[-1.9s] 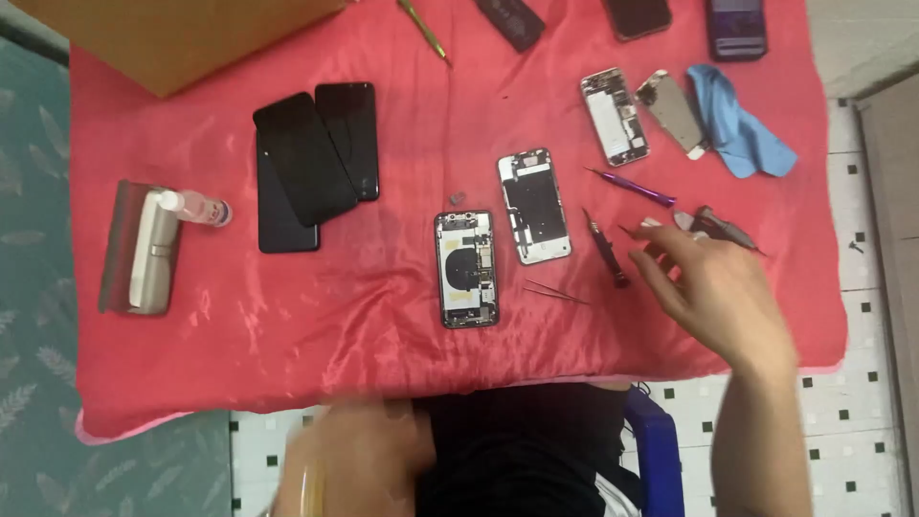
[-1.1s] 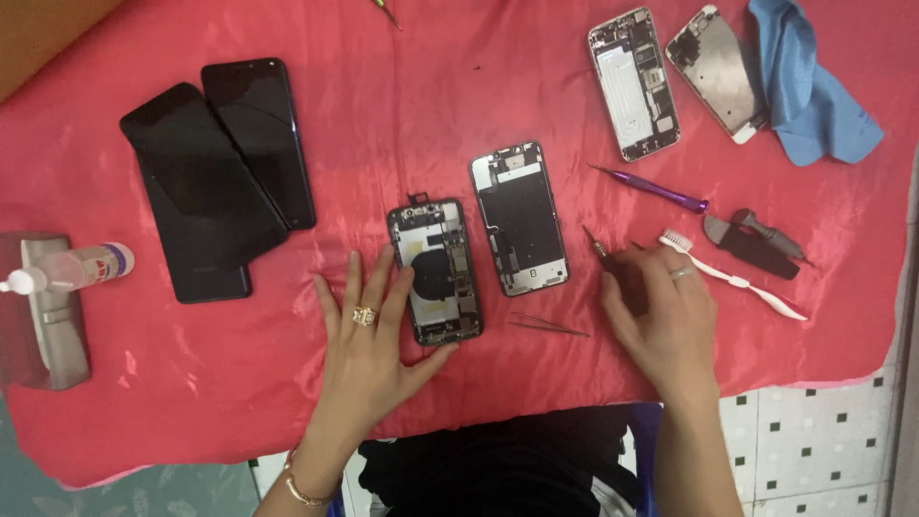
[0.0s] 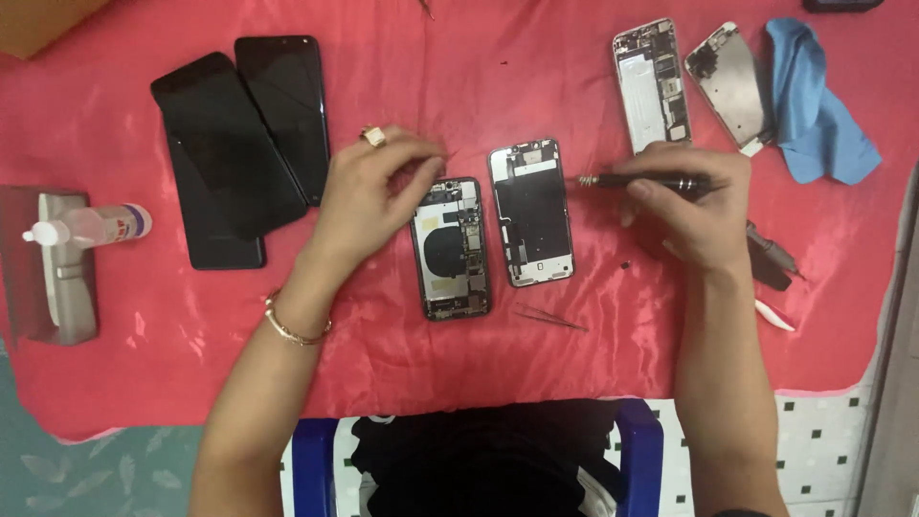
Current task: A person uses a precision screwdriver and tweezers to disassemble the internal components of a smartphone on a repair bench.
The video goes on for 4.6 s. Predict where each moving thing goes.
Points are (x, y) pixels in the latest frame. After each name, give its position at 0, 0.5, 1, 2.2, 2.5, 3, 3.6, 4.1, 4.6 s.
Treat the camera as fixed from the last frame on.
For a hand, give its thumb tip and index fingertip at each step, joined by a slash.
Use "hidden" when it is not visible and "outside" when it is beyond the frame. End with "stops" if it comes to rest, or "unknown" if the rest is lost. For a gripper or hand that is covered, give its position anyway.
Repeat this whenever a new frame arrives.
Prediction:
black precision screwdriver: (632, 181) (652, 155) (649, 151) (651, 152) (652, 150) (652, 151) (647, 152) (645, 151) (639, 153)
left hand: (440, 161)/(443, 155) (427, 146)/(448, 142) (432, 172)/(446, 162) (430, 201)/(459, 195) (448, 216)/(473, 207) (442, 211)/(462, 211) (430, 207)/(454, 203) stops
right hand: (626, 183)/(621, 170) (671, 128)/(639, 147) (665, 130)/(642, 144) (667, 130)/(651, 148) (670, 128)/(647, 143) (670, 131)/(649, 146) (674, 131)/(656, 145) (673, 134)/(652, 140) (670, 136)/(649, 142)

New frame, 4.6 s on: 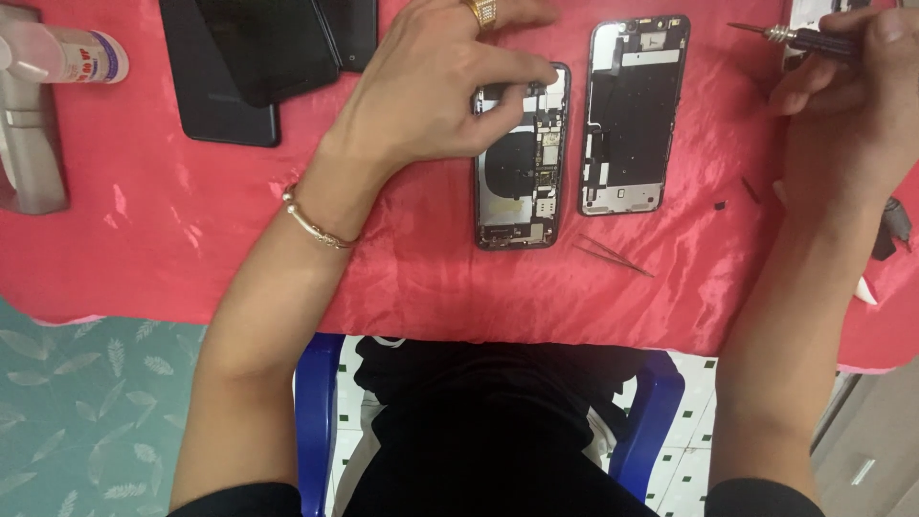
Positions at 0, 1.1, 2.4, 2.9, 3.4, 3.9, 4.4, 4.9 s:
black precision screwdriver: (829, 43) (824, 44) (883, 53) (843, 127) (828, 159) (715, 165) (704, 150) (723, 169)
left hand: (517, 81)/(550, 82) (516, 73)/(550, 65) (542, 48)/(575, 44) (540, 25)/(569, 23) outside/(562, 5) outside outside outside
right hand: (896, 18)/(836, 31) (877, 27)/(815, 38) outside/(868, 38) (904, 90)/(847, 117) (882, 141)/(838, 145) (686, 167)/(714, 148) (674, 147)/(703, 132) (696, 167)/(722, 148)

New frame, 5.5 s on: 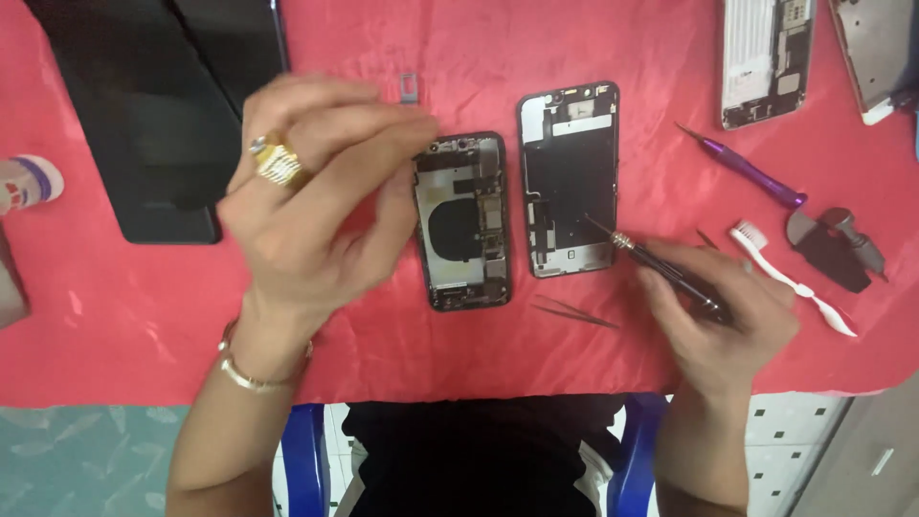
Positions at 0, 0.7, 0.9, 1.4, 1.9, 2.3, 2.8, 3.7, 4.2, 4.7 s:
black precision screwdriver: (661, 267) (653, 340) (651, 345) (645, 342) (640, 360) (622, 392) (606, 423) (557, 452) (556, 450) (561, 471)
left hand: (398, 150)/(428, 142) (542, 315)/(561, 268) (543, 307)/(575, 277) (553, 315)/(580, 295) (547, 335)/(566, 318) (529, 380)/(540, 356) (520, 422)/(519, 403) (470, 419)/(477, 407) (464, 432)/(468, 416) (474, 466)/(478, 449)
right hand: (636, 260)/(660, 250) (626, 329)/(653, 314) (621, 337)/(646, 319) (620, 339)/(642, 319) (607, 359)/(629, 334) (594, 391)/(611, 369) (579, 423)/(593, 397) (538, 454)/(546, 432) (538, 454)/(549, 432) (544, 475)/(557, 452)

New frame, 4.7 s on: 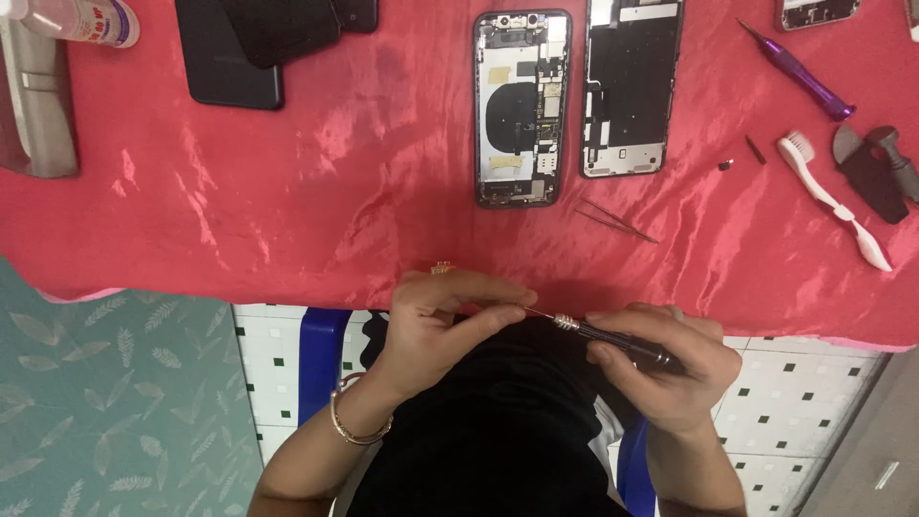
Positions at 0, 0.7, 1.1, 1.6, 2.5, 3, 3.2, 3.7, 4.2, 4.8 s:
black precision screwdriver: (605, 336) (615, 355) (617, 352) (615, 345) (610, 318) (611, 312) (613, 315) (617, 322) (615, 329) (619, 354)
left hand: (522, 312)/(527, 295) (538, 339)/(537, 309) (548, 339)/(548, 315) (548, 341)/(551, 320) (538, 302)/(542, 293) (551, 296)/(553, 279) (549, 295)/(554, 281) (542, 307)/(547, 274) (534, 309)/(539, 285) (542, 357)/(554, 339)
right hand: (586, 342)/(601, 317) (596, 358)/(611, 334) (602, 357)/(607, 341) (611, 347)/(604, 327) (599, 321)/(594, 302) (599, 311)/(600, 295) (600, 316)/(601, 296) (604, 322)/(604, 305) (598, 326)/(600, 310) (608, 364)/(609, 334)

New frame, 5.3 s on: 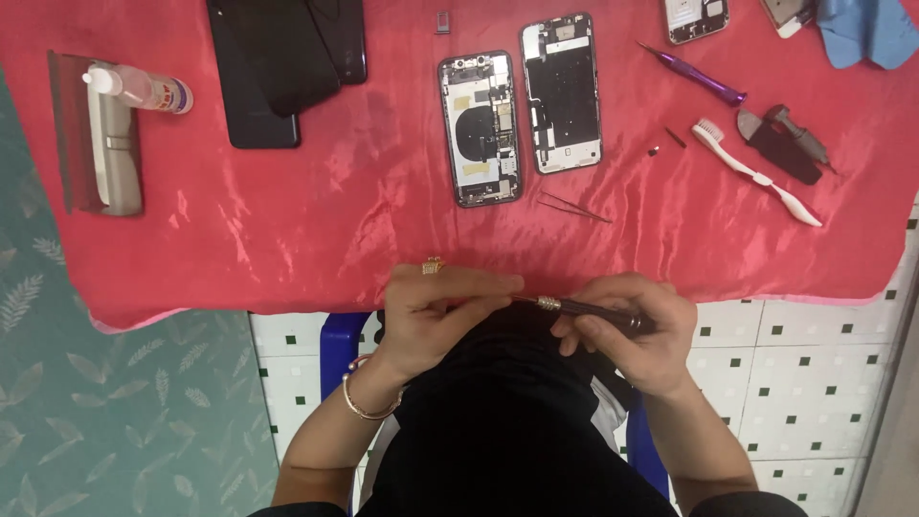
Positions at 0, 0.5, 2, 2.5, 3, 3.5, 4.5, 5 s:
black precision screwdriver: (582, 309) (584, 315) (588, 285) (572, 288) (571, 280) (575, 285) (564, 299) (555, 323)
left hand: (511, 300)/(512, 286) (516, 308)/(514, 290) (518, 276)/(519, 267) (497, 278)/(501, 270) (504, 272)/(505, 258) (502, 269)/(507, 259) (498, 292)/(502, 286) (483, 319)/(487, 309)
right hand: (577, 317)/(576, 297) (576, 320)/(573, 302) (580, 287)/(574, 270) (553, 302)/(555, 276) (560, 284)/(560, 274) (560, 287)/(563, 280) (573, 294)/(551, 297) (559, 331)/(545, 307)

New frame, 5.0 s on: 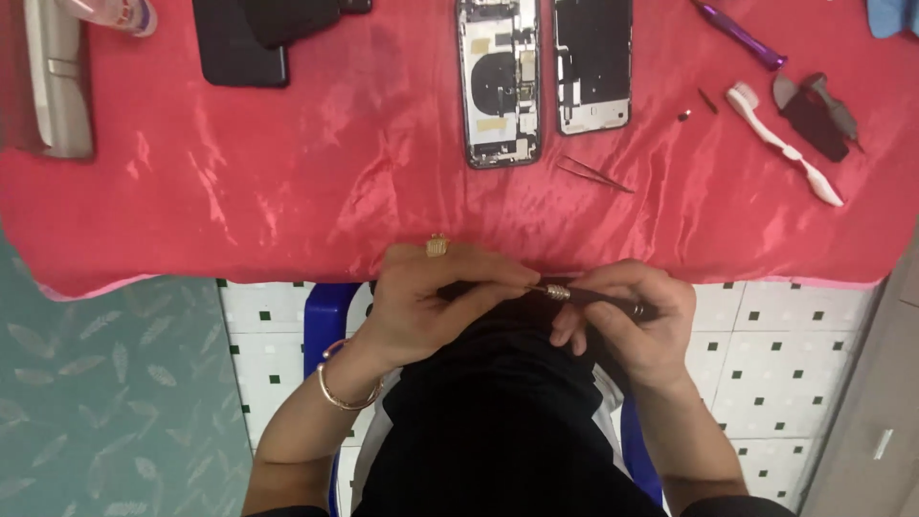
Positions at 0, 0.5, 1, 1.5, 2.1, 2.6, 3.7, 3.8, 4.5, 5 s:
black precision screwdriver: (589, 297) (592, 299) (597, 296) (605, 280) (605, 260) (596, 251) (581, 189) (576, 183) (543, 163) (537, 161)
left hand: (519, 289)/(527, 277) (526, 293)/(537, 279) (537, 288)/(544, 271) (551, 266)/(557, 248) (545, 244)/(549, 231) (537, 237)/(539, 223) (526, 227)/(525, 177) (534, 232)/(529, 171) (513, 207)/(508, 150) (504, 196)/(504, 145)
right hand: (594, 306)/(577, 279) (607, 303)/(582, 284) (589, 309)/(586, 271) (605, 288)/(594, 266) (601, 266)/(585, 250) (588, 261)/(581, 231) (562, 193)/(572, 172) (555, 186)/(566, 165) (528, 160)/(531, 141) (525, 158)/(530, 143)

